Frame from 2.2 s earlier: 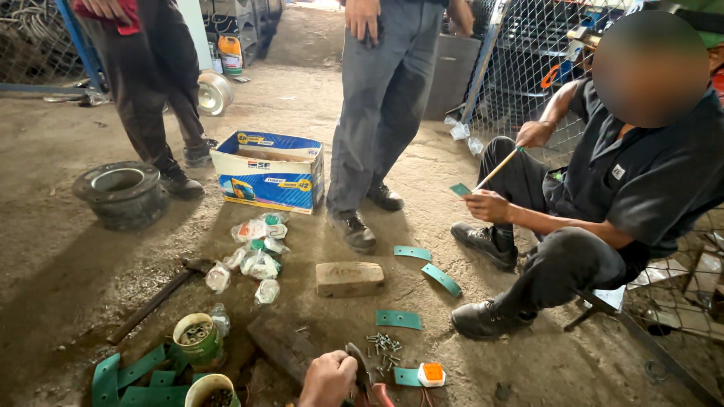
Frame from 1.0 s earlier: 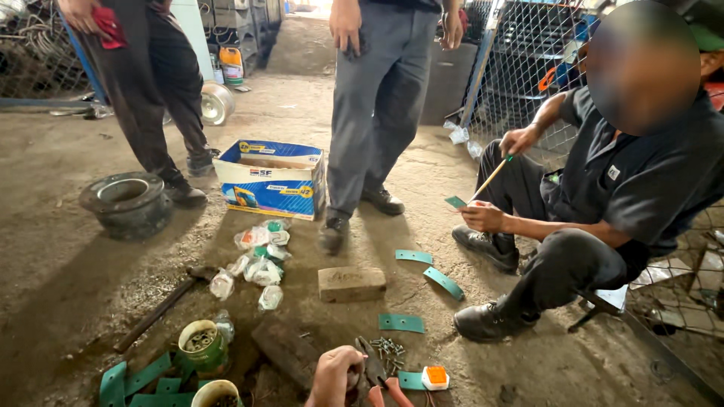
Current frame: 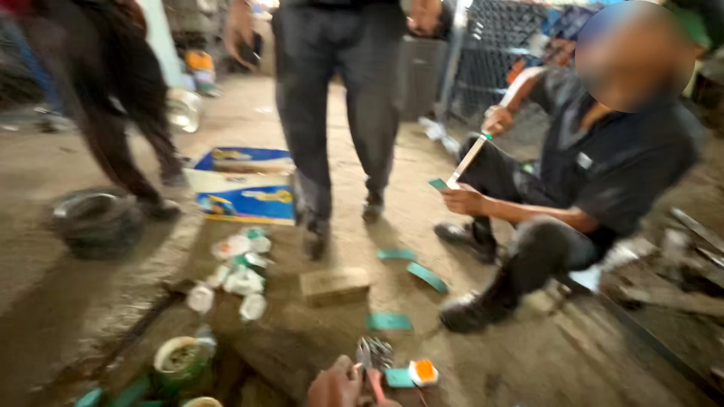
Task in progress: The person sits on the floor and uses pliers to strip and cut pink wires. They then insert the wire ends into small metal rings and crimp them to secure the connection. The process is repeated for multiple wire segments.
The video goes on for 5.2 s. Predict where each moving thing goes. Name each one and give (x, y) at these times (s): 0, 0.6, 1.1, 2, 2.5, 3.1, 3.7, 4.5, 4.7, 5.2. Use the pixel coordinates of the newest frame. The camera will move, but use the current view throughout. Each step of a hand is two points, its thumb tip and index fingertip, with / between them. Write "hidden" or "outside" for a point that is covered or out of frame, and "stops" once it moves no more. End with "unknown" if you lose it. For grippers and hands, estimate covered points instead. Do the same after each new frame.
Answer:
red-handled combination pliers: (371, 373) (473, 284) (463, 381) (450, 380) (428, 363) (436, 355) (430, 354) (415, 370) (428, 361) (408, 390)
long pink wire: hidden hidden outside outside outside (413, 400) (389, 375) outside outside outside
short pink wire piece with ring end: hidden (350, 368) (338, 358) hidden hidden hidden hidden hidden hidden hidden
left hand: (358, 370)/(344, 369) (350, 365)/(346, 366) (342, 356)/(339, 360) outside (356, 360)/(362, 355) outside (371, 404)/(379, 404) outside outside (370, 370)/(375, 367)
right hand: outside/(380, 392) (474, 324)/(466, 311) outside outside (434, 393)/(423, 389) (428, 386)/(420, 386) (427, 384)/(420, 389) (416, 399)/(417, 403) (430, 402)/(429, 406) outside

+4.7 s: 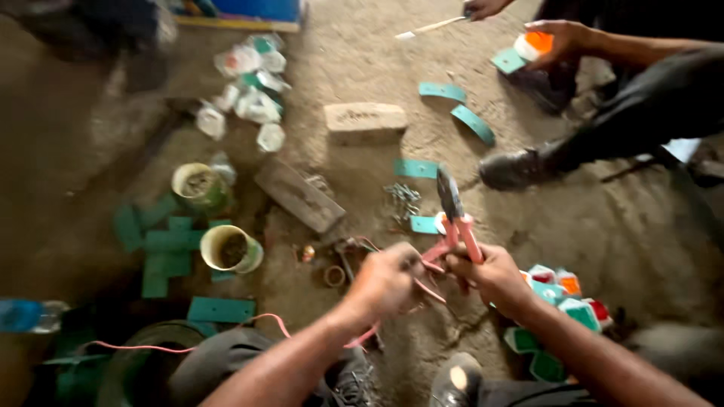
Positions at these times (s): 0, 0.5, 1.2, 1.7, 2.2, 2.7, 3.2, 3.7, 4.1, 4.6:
red-handled combination pliers: (457, 224) (430, 254) (410, 256) (392, 265) (385, 265) (381, 274) (391, 266) (392, 266) (394, 262) (383, 271)
long pink wire: (271, 319) (273, 309) (263, 304) (255, 312) (257, 312) (270, 313) (282, 313) (273, 289) (291, 297) (328, 244)
left hand: (415, 275)/(421, 267) (394, 235)/(399, 232) (382, 239)/(379, 234) (379, 258)/(374, 254) (380, 253)/(368, 252) (377, 251)/(363, 246) (368, 253)/(366, 254) (370, 247)/(371, 245) (370, 253)/(375, 252) (359, 260)/(359, 253)
right hand: (453, 264)/(449, 265) (441, 304)/(429, 272) (419, 285)/(417, 268) (410, 296)/(395, 275) (402, 304)/(387, 287) (384, 298)/(375, 263) (403, 314)/(387, 298) (411, 298)/(391, 274) (412, 292)/(396, 275) (396, 307)/(390, 298)

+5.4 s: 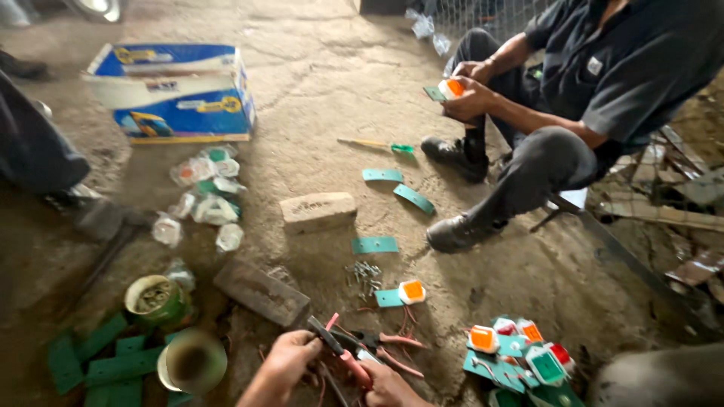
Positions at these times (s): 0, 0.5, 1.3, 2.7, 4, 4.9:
red-handled combination pliers: (342, 353) (337, 354) (326, 348) outside stops
long pink wire: (331, 322) outside (231, 398) outside (213, 389) (246, 378)
left hand: (319, 339)/(325, 349) (337, 342)/(320, 351) (332, 326)/(319, 337) (292, 317)/(300, 319) (341, 360)/(340, 361) (349, 370)/(348, 369)
right hand: (365, 387)/(343, 359) (354, 402)/(339, 384) (326, 390)/(317, 360) (385, 261)/(392, 230) (362, 371)/(359, 365) (371, 357)/(370, 358)

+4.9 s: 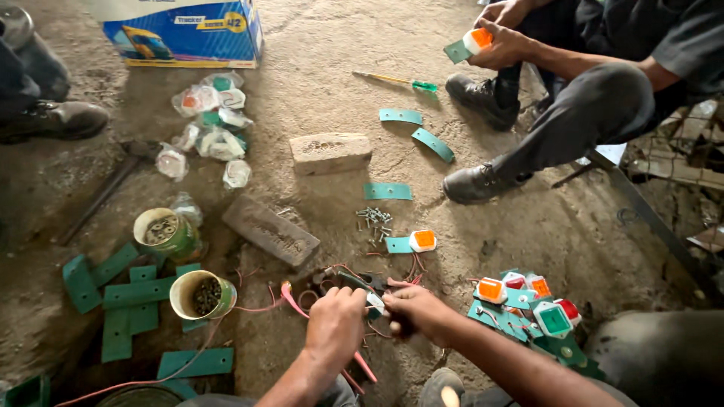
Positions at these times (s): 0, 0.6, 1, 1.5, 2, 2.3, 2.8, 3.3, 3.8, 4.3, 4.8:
long pink wire: (255, 309) (225, 346) (250, 325) (240, 328) (249, 332) (250, 330) (252, 329) (254, 327) (254, 331) (244, 311) (247, 346)
left hand: (360, 307)/(359, 306) (363, 300)/(361, 298) (367, 306)/(366, 298) (371, 302)/(374, 298) (379, 301)/(383, 292) (390, 314)/(388, 289) (379, 304)/(381, 295) (383, 294)/(390, 292) (382, 295)/(389, 295) (379, 298)/(379, 293) (387, 306)/(389, 311)
right hand: (383, 296)/(381, 297) (390, 283)/(388, 304) (397, 288)/(386, 276) (399, 285)/(393, 303) (403, 303)/(395, 307) (403, 300)/(394, 302) (399, 306)/(394, 304) (399, 295)/(396, 294) (392, 299)/(391, 291) (400, 304)/(388, 298) (396, 312)/(399, 308)

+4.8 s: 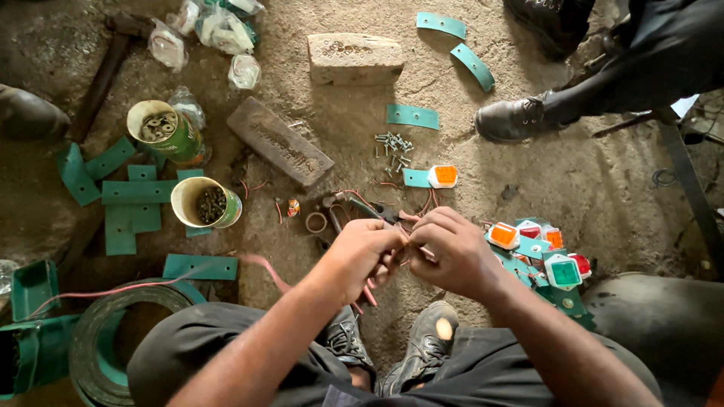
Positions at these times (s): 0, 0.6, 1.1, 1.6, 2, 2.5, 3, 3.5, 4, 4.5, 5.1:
red-handled combination pliers: (368, 295) (368, 295) (368, 295) (368, 295) (343, 270) (342, 268) (339, 274) (360, 251) (361, 244) (359, 253) (341, 271)
long pink wire: (249, 258) (276, 267) (253, 256) (250, 244) (251, 246) (249, 242) (250, 237) (243, 229) (244, 228) (249, 247) (243, 266)
left hand: (405, 237)/(406, 242) (395, 245)/(401, 236) (404, 249)/(407, 246) (364, 220)/(365, 215) (347, 196)/(353, 198) (334, 187)/(341, 193) (338, 190)/(343, 194) (343, 203)/(343, 204) (346, 212)/(345, 210) (354, 208)/(369, 179) (362, 224)/(374, 208)
right hand: (417, 246)/(421, 242) (411, 242)/(410, 243) (417, 247)/(417, 240) (423, 220)/(418, 216) (355, 298)/(361, 275) (368, 291)/(367, 282) (357, 301)/(348, 292) (387, 282)/(372, 253) (389, 271)/(377, 249) (379, 292)/(379, 281) (372, 308)/(370, 296)

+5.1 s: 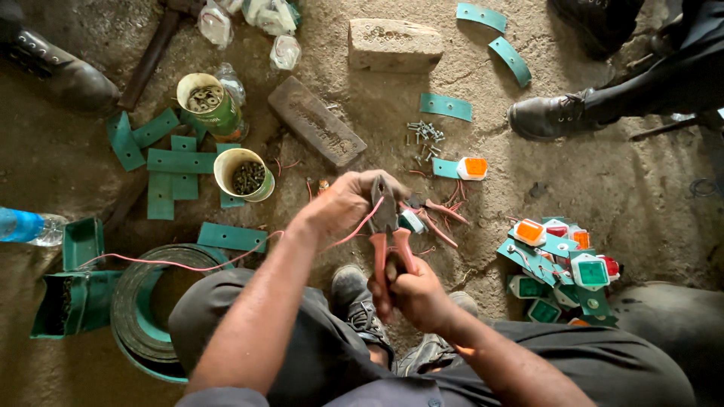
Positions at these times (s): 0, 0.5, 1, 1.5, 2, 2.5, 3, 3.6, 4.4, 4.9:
red-handled combination pliers: (388, 232) (380, 238) (405, 214) (403, 209) (405, 208) (409, 207) (404, 208) (523, 168) (542, 174) (503, 177)
long pink wire: (277, 233) (267, 240) (278, 231) (275, 230) (282, 228) (285, 228) (283, 225) (288, 225) (278, 225) (309, 239)
left hand: (393, 203)/(406, 188) (358, 168)/(356, 169) (377, 187)/(373, 188) (379, 196)/(383, 199) (382, 193)/(381, 187) (382, 199)/(384, 197) (375, 188)/(375, 200) (391, 183)/(394, 173) (362, 227)/(359, 223) (402, 232)/(406, 223)
right hand: (396, 285)/(395, 274) (393, 287)/(377, 278) (419, 262)/(404, 228) (421, 251)/(408, 222) (423, 253)/(412, 229) (418, 249)/(407, 221) (407, 262)/(392, 255) (484, 232)/(473, 215) (475, 228)/(467, 212) (439, 217)/(428, 216)

